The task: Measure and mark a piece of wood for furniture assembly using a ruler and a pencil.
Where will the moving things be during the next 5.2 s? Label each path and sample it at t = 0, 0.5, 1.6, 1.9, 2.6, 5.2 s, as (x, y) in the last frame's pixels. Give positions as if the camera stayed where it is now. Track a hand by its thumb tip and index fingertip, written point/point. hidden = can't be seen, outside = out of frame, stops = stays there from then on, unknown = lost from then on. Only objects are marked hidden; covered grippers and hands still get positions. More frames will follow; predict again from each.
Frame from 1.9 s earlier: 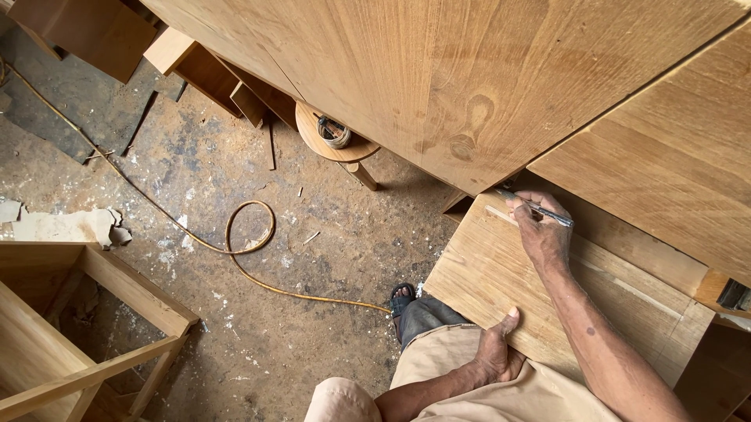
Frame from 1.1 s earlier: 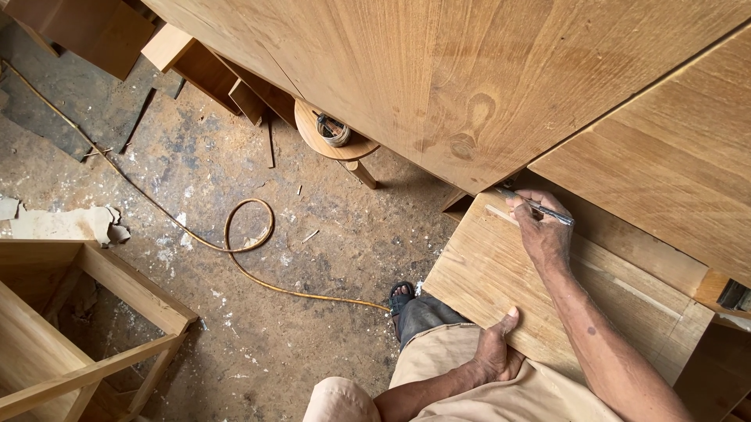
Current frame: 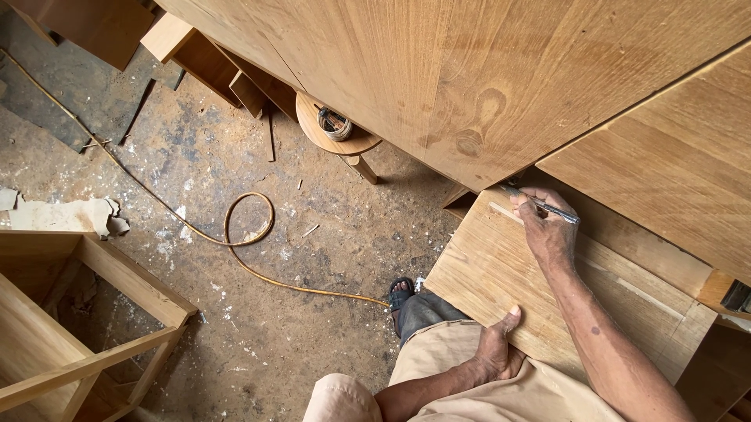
light wooden board: (568, 297) (568, 296) (562, 300) (542, 305) (238, 295) outside
dark pen: (542, 205) (543, 203) (569, 221) (646, 321) hidden hidden
left hand: (516, 312)/(521, 303) (516, 311)/(522, 305) (519, 310)/(526, 304) (508, 327)/(520, 320) (196, 356)/(217, 331) outside
right hand: (517, 204)/(521, 197) (518, 203)/(522, 196) (548, 217)/(551, 204) (616, 314)/(614, 293) (479, 256)/(474, 243) unknown

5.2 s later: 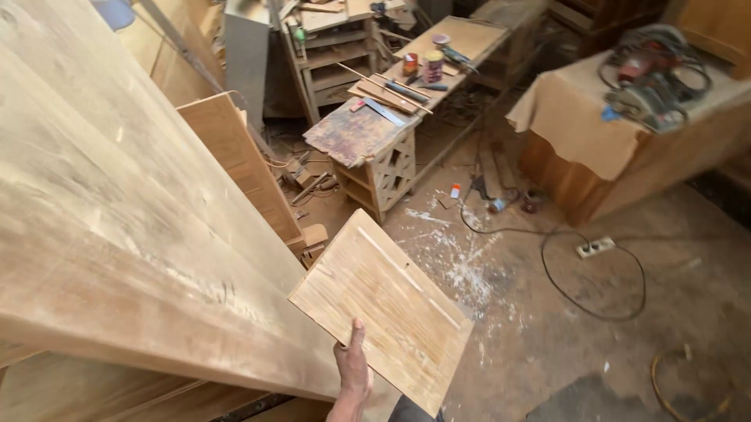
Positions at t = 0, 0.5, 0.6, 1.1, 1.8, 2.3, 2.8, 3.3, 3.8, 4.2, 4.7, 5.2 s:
light wooden board: (383, 307) (379, 190) (380, 181) (366, 144) (343, 150) stops
dark pen: hidden hidden hidden hidden hidden hidden (407, 79) (388, 90) (393, 121) (390, 126) (389, 126) (398, 118)
metal try square with red handle: (379, 110) (379, 110) (379, 110) (379, 110) (380, 106) (376, 96) (380, 91) (354, 96) (368, 118) (368, 122) stops
left hand: (359, 322)/(360, 332) (364, 179)/(359, 185) (365, 165)/(357, 174) (358, 108)/(350, 118) (351, 108)/(346, 118) (345, 115)/(339, 123) (333, 65)/(346, 76) (377, 95)/(362, 91) (381, 117)/(368, 112) (381, 133)/(372, 118) (380, 139)/(374, 123) (379, 139)/(374, 123)

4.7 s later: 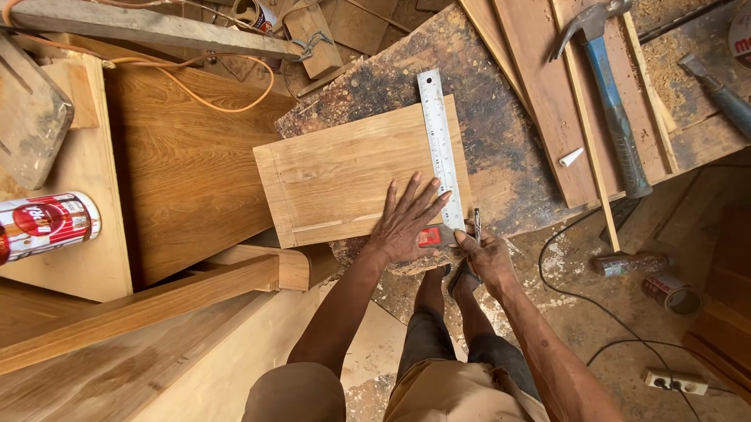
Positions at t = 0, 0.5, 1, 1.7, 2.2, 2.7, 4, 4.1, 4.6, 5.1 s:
dark pen: (478, 230) (512, 231) (482, 231) (486, 224) (487, 223) (483, 228) (476, 231) stops
right hand: (458, 233)/(459, 232) (498, 225)/(491, 231) (460, 234)/(462, 231) (464, 230)/(466, 228) (465, 228)/(467, 227) (459, 236)/(464, 232) (454, 237)/(457, 235) stops

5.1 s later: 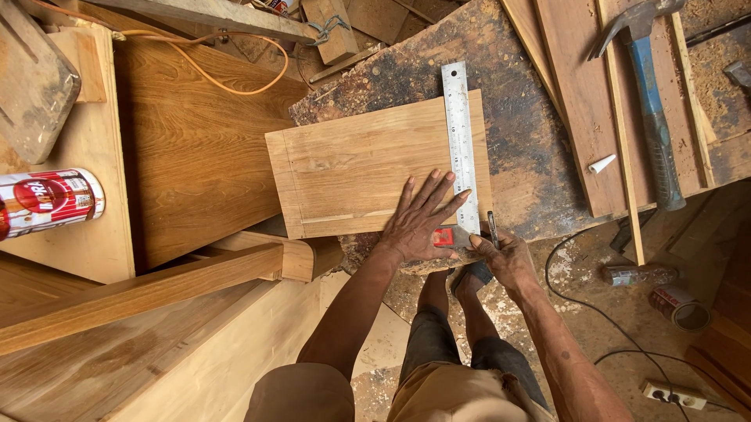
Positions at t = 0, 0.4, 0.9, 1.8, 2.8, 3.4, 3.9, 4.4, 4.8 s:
dark pen: (493, 232) (494, 231) (573, 242) (511, 201) (509, 194) stops
right hand: (472, 242)/(474, 230) (473, 241)/(476, 231) (569, 229)/(538, 241) (496, 210)/(504, 176) (501, 218)/(502, 178) (500, 216)/(501, 178) (506, 209)/(501, 178) (502, 215)/(501, 178) (496, 216)/(502, 178)

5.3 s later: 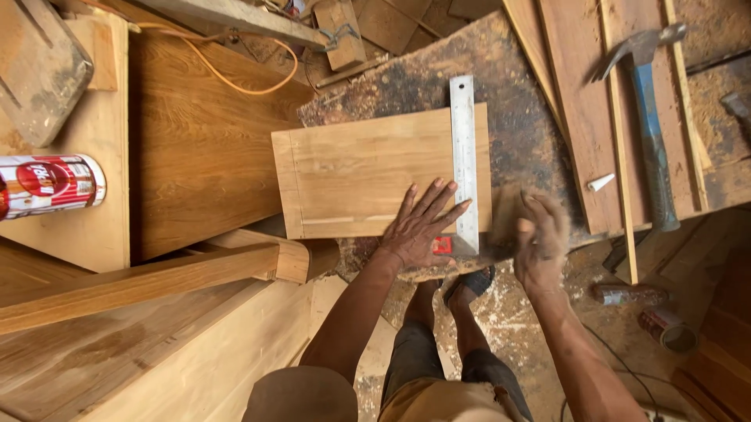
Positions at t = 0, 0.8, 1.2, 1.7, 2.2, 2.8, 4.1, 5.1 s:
dark pen: (499, 221) (488, 251) (491, 252) (490, 250) (485, 248) (488, 247) (529, 247) (486, 142)
right hand: (523, 220)/(521, 198) (466, 250)/(467, 251) (463, 255)/(466, 252) (464, 254)/(466, 250) (464, 253)/(465, 249) (466, 251)/(467, 248) (529, 232)/(507, 243) (480, 133)/(483, 123)

